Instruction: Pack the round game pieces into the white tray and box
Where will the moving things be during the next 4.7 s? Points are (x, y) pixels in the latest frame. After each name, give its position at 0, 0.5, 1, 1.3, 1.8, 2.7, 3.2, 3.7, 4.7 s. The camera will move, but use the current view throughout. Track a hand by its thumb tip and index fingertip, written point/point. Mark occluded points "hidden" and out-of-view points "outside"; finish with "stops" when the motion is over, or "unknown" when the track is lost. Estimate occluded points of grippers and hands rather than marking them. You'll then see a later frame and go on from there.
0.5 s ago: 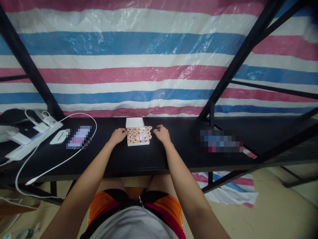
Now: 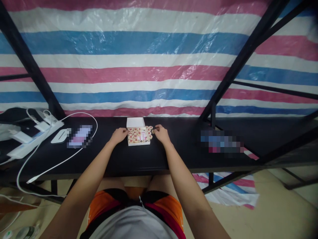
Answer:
round wooden game piece: hidden hidden hidden hidden (139, 134) (140, 134) (156, 127) (155, 133) hidden
right hand: (155, 130)/(154, 127) (157, 131)/(153, 127) (157, 131)/(152, 128) (156, 131)/(151, 128) (138, 137)/(137, 137) (140, 136)/(138, 135) (156, 128)/(155, 125) (156, 130)/(157, 132) (141, 135)/(137, 132)

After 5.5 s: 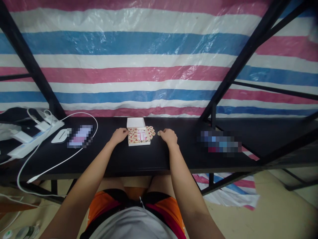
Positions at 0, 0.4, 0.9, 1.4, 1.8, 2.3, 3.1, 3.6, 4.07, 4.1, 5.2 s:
right hand: (160, 132)/(162, 133) (162, 134)/(159, 134) (156, 132)/(155, 134) (153, 144)/(156, 129) (153, 140)/(156, 130) (150, 139)/(155, 126) (152, 138)/(155, 131) (151, 138)/(154, 131) (153, 138)/(157, 135) (154, 138)/(157, 136) (137, 146)/(134, 140)

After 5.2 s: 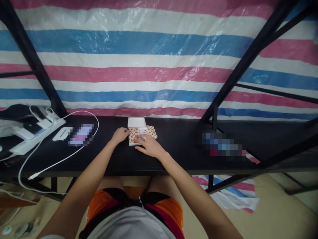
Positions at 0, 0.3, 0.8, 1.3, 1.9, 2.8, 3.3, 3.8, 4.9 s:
round wooden game piece: hidden hidden (138, 140) (164, 133) (159, 136) stops
round wooden game piece: hidden hidden hidden hidden hidden (136, 137) (140, 130) (161, 131) (157, 133)
right hand: (138, 146)/(135, 140) (137, 147)/(135, 141) (137, 146)/(135, 143) (164, 133)/(160, 131) (163, 136)/(158, 136) (137, 140)/(135, 139) (142, 132)/(140, 131) (162, 130)/(160, 131) (161, 129)/(157, 128)

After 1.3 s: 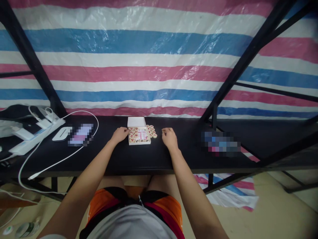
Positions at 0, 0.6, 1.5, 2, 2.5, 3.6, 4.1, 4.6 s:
round wooden game piece: hidden hidden (136, 137) (140, 129) (160, 131) (157, 132) stops
right hand: (163, 133)/(160, 131) (162, 135)/(158, 135) (136, 139)/(135, 139) (142, 131)/(140, 131) (161, 130)/(159, 130) (160, 128)/(157, 128) (129, 150)/(126, 145) (131, 146)/(131, 144)

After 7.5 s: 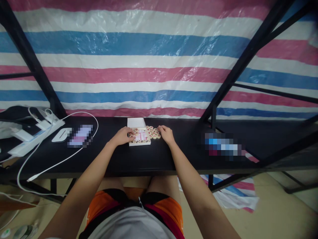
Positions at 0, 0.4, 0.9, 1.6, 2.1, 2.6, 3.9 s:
round wooden game piece: hidden hidden hidden (134, 134) (136, 131) (140, 132) (139, 131)
left hand: (135, 138)/(135, 136) (135, 139)/(135, 136) (134, 139)/(135, 137) (135, 139)/(136, 138) (137, 136)/(138, 134) (141, 136)/(142, 134) (140, 134)/(140, 130)
right hand: (159, 126)/(157, 129) (160, 126)/(157, 129) (160, 126)/(157, 129) (160, 126)/(157, 129) (157, 126)/(155, 128) (142, 137)/(139, 132) (141, 135)/(138, 130)

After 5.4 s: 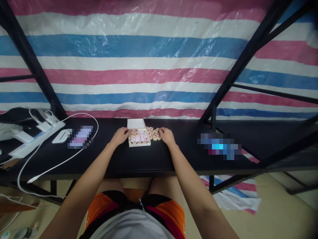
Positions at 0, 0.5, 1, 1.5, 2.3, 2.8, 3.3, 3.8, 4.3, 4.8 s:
left hand: (130, 131)/(130, 134) (131, 131)/(130, 134) (131, 131)/(131, 134) (131, 132)/(131, 135) (134, 136)/(131, 136) (134, 134)/(132, 135) (136, 134)/(134, 134) (140, 136)/(139, 136) stops
right hand: (160, 129)/(158, 130) (161, 130)/(157, 130) (161, 130)/(158, 130) (162, 131)/(157, 129) (161, 130)/(157, 129) (161, 130)/(157, 129) (161, 131)/(157, 129) (155, 130)/(153, 128) (156, 129)/(154, 128) (143, 136)/(140, 133)

